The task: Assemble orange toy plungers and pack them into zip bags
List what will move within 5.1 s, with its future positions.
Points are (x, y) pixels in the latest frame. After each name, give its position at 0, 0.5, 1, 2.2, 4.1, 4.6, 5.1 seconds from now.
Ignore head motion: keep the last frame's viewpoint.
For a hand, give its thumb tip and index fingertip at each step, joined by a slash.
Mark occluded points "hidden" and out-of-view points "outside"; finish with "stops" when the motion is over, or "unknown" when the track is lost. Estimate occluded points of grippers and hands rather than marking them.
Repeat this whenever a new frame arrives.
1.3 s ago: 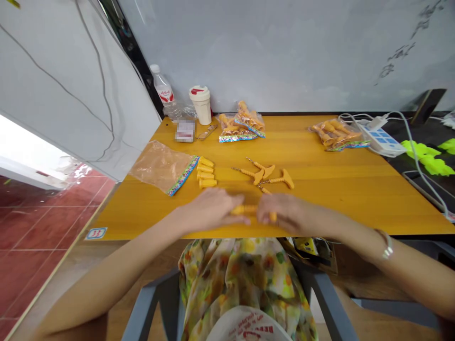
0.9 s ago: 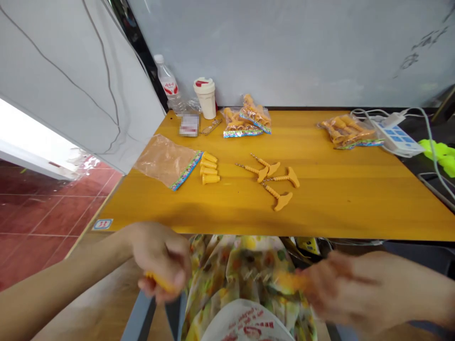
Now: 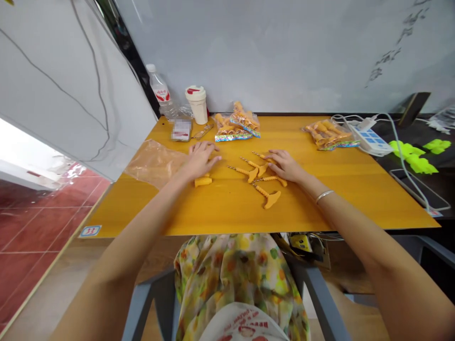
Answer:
orange T-handle corkscrew: (265, 157) (271, 166) stops
orange tube cap: (198, 171) (207, 151) stops
left hand: (219, 157)/(218, 152) (237, 194)/(240, 188) (231, 191)/(230, 188) stops
right hand: (269, 164)/(265, 160) (293, 174)/(291, 166) (289, 176)/(290, 169) (281, 174)/(281, 166) unknown

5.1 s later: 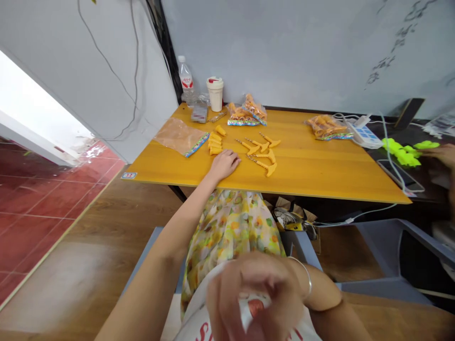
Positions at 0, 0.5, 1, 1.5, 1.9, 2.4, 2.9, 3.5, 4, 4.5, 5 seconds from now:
orange T-handle corkscrew: (269, 168) (269, 168) (269, 168) (269, 168) (269, 168) (269, 168) (269, 168) (269, 168) (269, 168) (269, 168) (282, 156)
left hand: (239, 160)/(237, 161) (239, 160)/(237, 160) (239, 160)/(238, 161) (239, 160)/(237, 161) (239, 160)/(238, 161) (239, 160)/(238, 161) (239, 160)/(238, 161) (240, 160)/(238, 161) (239, 160)/(238, 160) (238, 161)/(237, 161) (222, 157)/(221, 149)

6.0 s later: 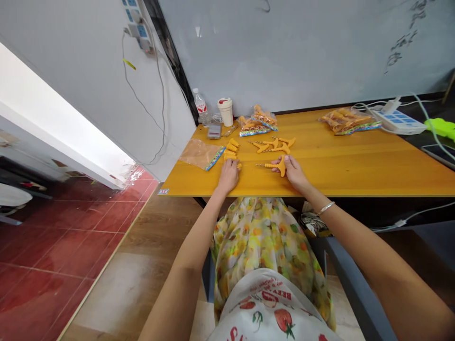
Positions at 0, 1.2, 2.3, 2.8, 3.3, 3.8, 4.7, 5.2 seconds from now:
orange T-handle corkscrew: (279, 166) (267, 172) (263, 169) (262, 168) (261, 169) (260, 165) (260, 169) (262, 169)
orange tube cap: (238, 166) (254, 173) stops
left hand: (238, 169)/(240, 163) (254, 173)/(253, 171) stops
right hand: (285, 154)/(280, 160) (267, 169)/(264, 159) (267, 164)/(264, 175) (265, 165)/(263, 176) (263, 171)/(262, 160) (261, 167)/(265, 177) (264, 167)/(262, 172) (260, 172)/(262, 173)

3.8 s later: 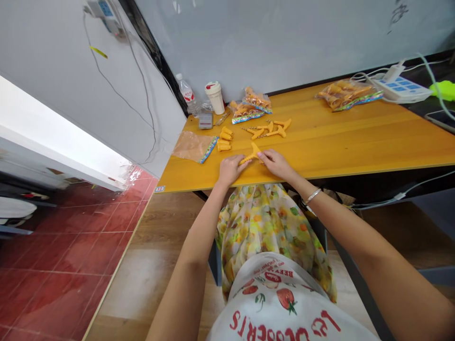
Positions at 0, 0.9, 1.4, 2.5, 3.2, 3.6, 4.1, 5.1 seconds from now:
orange T-handle corkscrew: (255, 152) (256, 156) (258, 156) (261, 167) stops
orange T-handle corkscrew: (279, 132) (279, 132) (279, 132) (273, 142) (256, 143) (253, 145) (249, 152) (253, 145)
orange tube cap: (245, 160) (245, 161) (247, 162) (243, 171) stops
orange tube cap: (225, 148) (225, 148) (225, 148) (227, 150) (233, 150) (233, 150) (238, 153) (241, 151)
left hand: (249, 162)/(245, 161) (250, 163)/(246, 162) (251, 164)/(248, 161) (228, 153)/(227, 147) (237, 151)/(234, 148) (238, 152)/(235, 146) (242, 156)/(241, 150) (243, 155)/(241, 150)
right hand: (256, 154)/(262, 164) (259, 153)/(258, 159) (255, 159)/(258, 160) (273, 141)/(273, 140) (258, 143)/(255, 140) (256, 145)/(251, 144) (251, 150)/(249, 152) (252, 148)/(251, 148)

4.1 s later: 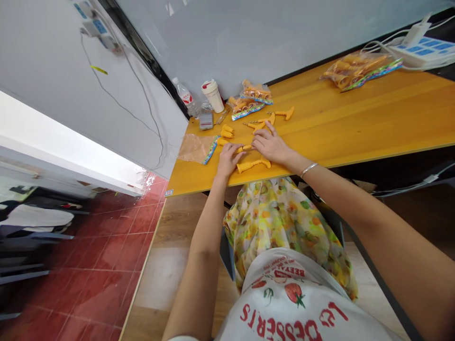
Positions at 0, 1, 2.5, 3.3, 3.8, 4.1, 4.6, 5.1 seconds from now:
orange T-handle corkscrew: (250, 147) (254, 139) (253, 140) (254, 145) (253, 147) (253, 146) (249, 144) (256, 157)
orange tube cap: (240, 150) (242, 147) (242, 148) (242, 151) (243, 151) (242, 150) (239, 150) (239, 161)
left hand: (244, 152)/(242, 146) (245, 151)/(243, 146) (246, 151)/(244, 147) (245, 152)/(244, 149) (245, 153)/(244, 150) (245, 152)/(244, 150) (244, 149)/(241, 148) (220, 142)/(223, 137)
right hand: (253, 145)/(252, 146) (254, 142)/(254, 142) (256, 140)/(253, 129) (252, 145)/(257, 147) (258, 142)/(248, 134) (252, 146)/(254, 145) (266, 128)/(263, 127) (261, 135)/(254, 125)

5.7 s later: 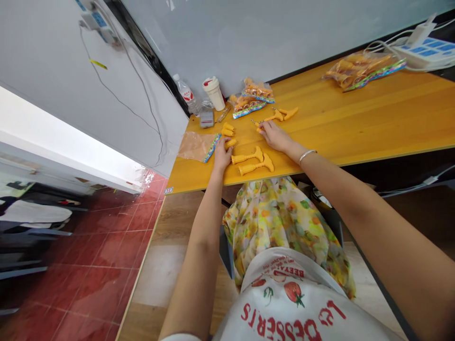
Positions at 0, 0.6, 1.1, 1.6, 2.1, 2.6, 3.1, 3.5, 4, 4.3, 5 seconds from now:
orange T-handle corkscrew: (261, 130) (263, 133) (255, 140) (247, 136) (250, 138) (250, 137) (248, 139) (248, 136) (250, 138) (250, 139) (244, 139)
left hand: (231, 146)/(231, 141) (235, 143)/(233, 139) (240, 146)/(238, 142) (240, 145)/(237, 142) (239, 144)/(238, 142) (242, 146)/(240, 143) (237, 150)/(239, 145) stops
right hand: (259, 130)/(258, 129) (267, 118)/(260, 124) (255, 127)/(250, 127) (248, 138)/(249, 141) (250, 141)/(248, 137) (249, 138)/(256, 147) (250, 140)/(252, 143) (250, 141)/(249, 132) (255, 139)/(245, 135) (249, 144)/(245, 137) (254, 147)/(250, 141)

